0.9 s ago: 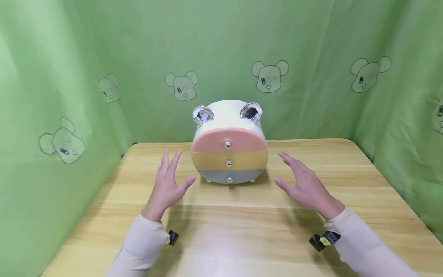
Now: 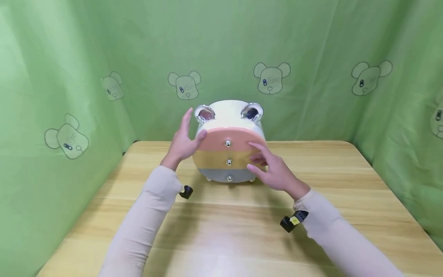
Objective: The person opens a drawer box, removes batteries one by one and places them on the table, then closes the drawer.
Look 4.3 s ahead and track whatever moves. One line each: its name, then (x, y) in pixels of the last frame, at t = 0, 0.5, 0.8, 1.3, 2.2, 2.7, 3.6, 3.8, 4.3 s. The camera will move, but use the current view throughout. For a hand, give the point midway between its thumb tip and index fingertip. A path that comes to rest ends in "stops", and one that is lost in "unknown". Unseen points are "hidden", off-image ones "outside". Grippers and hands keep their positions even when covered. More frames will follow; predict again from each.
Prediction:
pink drawer with silver knob: (228, 140) (228, 140) (228, 140) (228, 140) (229, 141) (229, 144) (230, 147) stops
left hand: (210, 118) (216, 107) (220, 109) (221, 112) (219, 113) (219, 112) (220, 114) (221, 115) (225, 116)
right hand: (258, 155) (245, 150) (240, 147) (235, 146) (235, 150) (234, 153) (234, 160) (235, 161) (235, 164)

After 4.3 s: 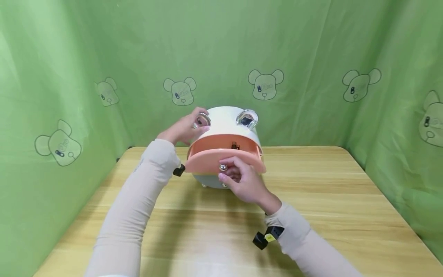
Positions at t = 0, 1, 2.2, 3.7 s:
right hand: (230, 170) (229, 178) (231, 180) (245, 158)

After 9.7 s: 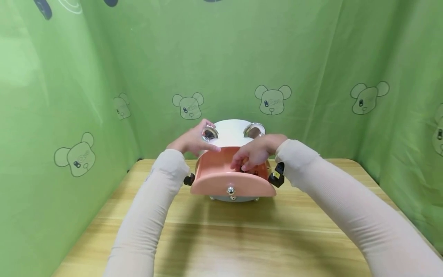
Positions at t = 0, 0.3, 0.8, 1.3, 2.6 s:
black and copper battery: (239, 168) (240, 170) hidden hidden (248, 164)
black and copper battery: (253, 172) (257, 174) (263, 176) stops
right hand: (248, 169) (249, 170) (255, 176) (259, 173) (259, 168)

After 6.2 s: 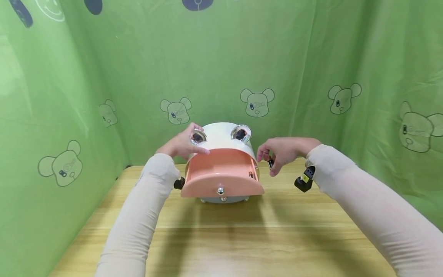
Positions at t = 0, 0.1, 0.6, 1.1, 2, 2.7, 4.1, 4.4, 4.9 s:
black and copper battery: (271, 162) (271, 163) (274, 165) (277, 168) (282, 175) (286, 178) (288, 189) (289, 191) (288, 193)
right hand: (275, 169) (276, 169) (278, 171) (282, 174) (286, 179) (289, 183) (294, 193) (295, 195) (296, 197)

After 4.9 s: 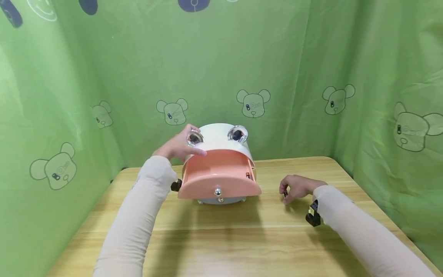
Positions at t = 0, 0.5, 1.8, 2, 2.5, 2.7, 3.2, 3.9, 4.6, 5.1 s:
black and copper battery: (285, 193) (286, 196) (287, 202) (288, 202) (288, 203) stops
right hand: (292, 198) (294, 199) (296, 205) (296, 206) (296, 206) (297, 206) (296, 206) (295, 205) (295, 205) (292, 198)

